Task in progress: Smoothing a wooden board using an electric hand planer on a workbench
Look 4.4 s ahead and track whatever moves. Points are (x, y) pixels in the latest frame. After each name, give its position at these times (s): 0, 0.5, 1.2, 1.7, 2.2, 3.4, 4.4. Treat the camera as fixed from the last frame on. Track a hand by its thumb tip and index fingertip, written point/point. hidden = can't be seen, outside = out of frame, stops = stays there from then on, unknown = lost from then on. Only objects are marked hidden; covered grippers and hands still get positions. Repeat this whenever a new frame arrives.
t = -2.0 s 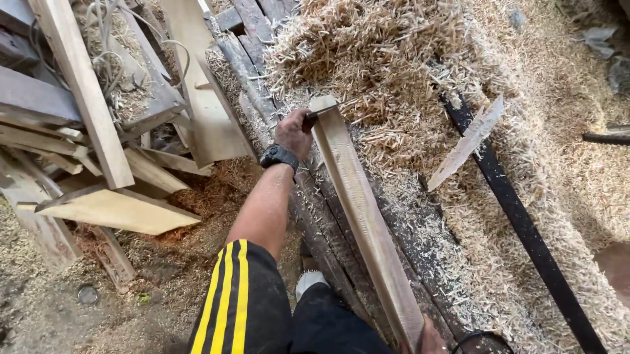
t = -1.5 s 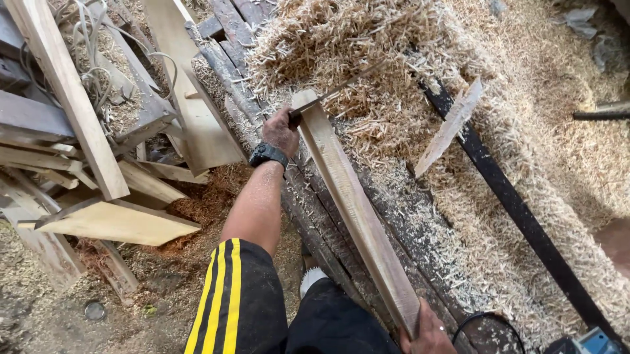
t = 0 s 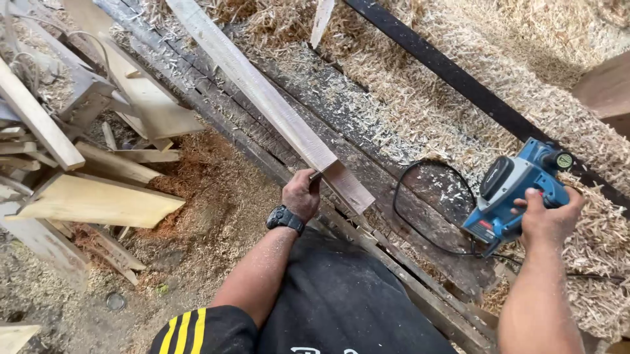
metal try square: (319, 174) (320, 147) (211, 159) (173, 159) (145, 196) (200, 204) (187, 198)
blue electric hand planer: (517, 195) (476, 225) (378, 212) (292, 119) outside (337, 187) (306, 144)
left hand: (318, 177)/(316, 171) (309, 178)/(310, 176) (236, 168)/(243, 174) (198, 167)/(205, 177) (170, 199)/(175, 205) (224, 213)/(222, 221) (208, 209)/(213, 219)
right hand: (532, 191)/(566, 188) (509, 259)/(514, 224) (402, 234)/(395, 215) (303, 119)/(301, 105) outside (350, 194)/(344, 177) (313, 150)/(310, 132)

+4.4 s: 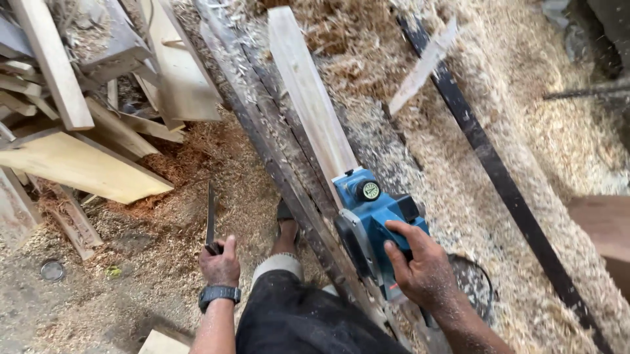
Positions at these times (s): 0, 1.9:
metal try square: (211, 218) (399, 242)
blue electric hand planer: (379, 231) outside
left hand: (229, 237)/(232, 249) (361, 260)/(364, 253)
right hand: (389, 245)/(388, 223) outside

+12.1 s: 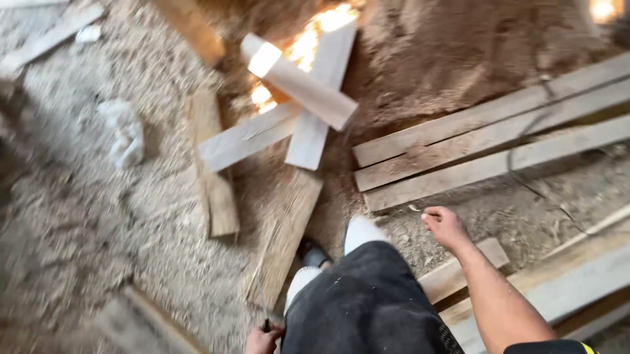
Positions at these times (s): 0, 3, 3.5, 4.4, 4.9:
metal try square: (266, 325) hidden outside outside outside

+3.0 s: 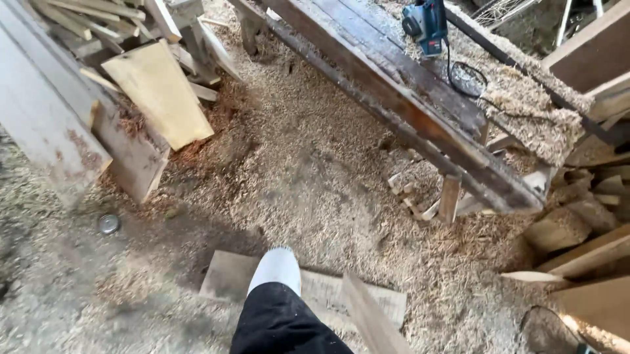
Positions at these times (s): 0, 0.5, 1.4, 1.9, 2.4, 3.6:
metal try square: hidden (267, 166) (452, 68) (460, 69) (446, 62) outside
wide wooden board: hidden (396, 137) (425, 47) (429, 46) (426, 55) (368, 27)

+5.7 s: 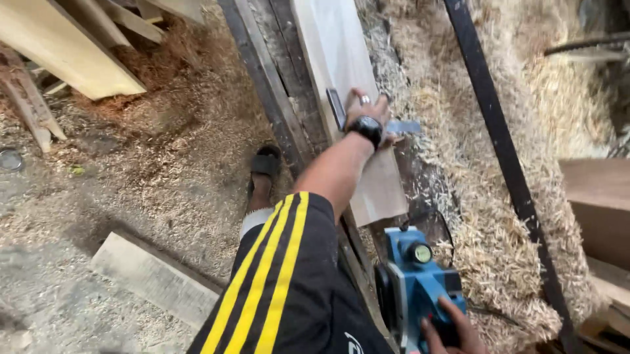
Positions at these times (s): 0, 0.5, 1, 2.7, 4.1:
metal try square: (392, 128) (297, 73) (251, 145) (337, 204) hidden
blue electric hand planer: (418, 290) (383, 261) (378, 240) outside (375, 159)
wide wooden board: (349, 84) (348, 106) stops
left hand: (375, 135)/(378, 127) (311, 115)/(307, 106) (266, 169)/(268, 174) (321, 201)/(327, 206) (314, 110)/(312, 116)
right hand: (425, 319)/(441, 301) (387, 294)/(387, 273) (380, 266)/(377, 248) outside (379, 173)/(377, 151)

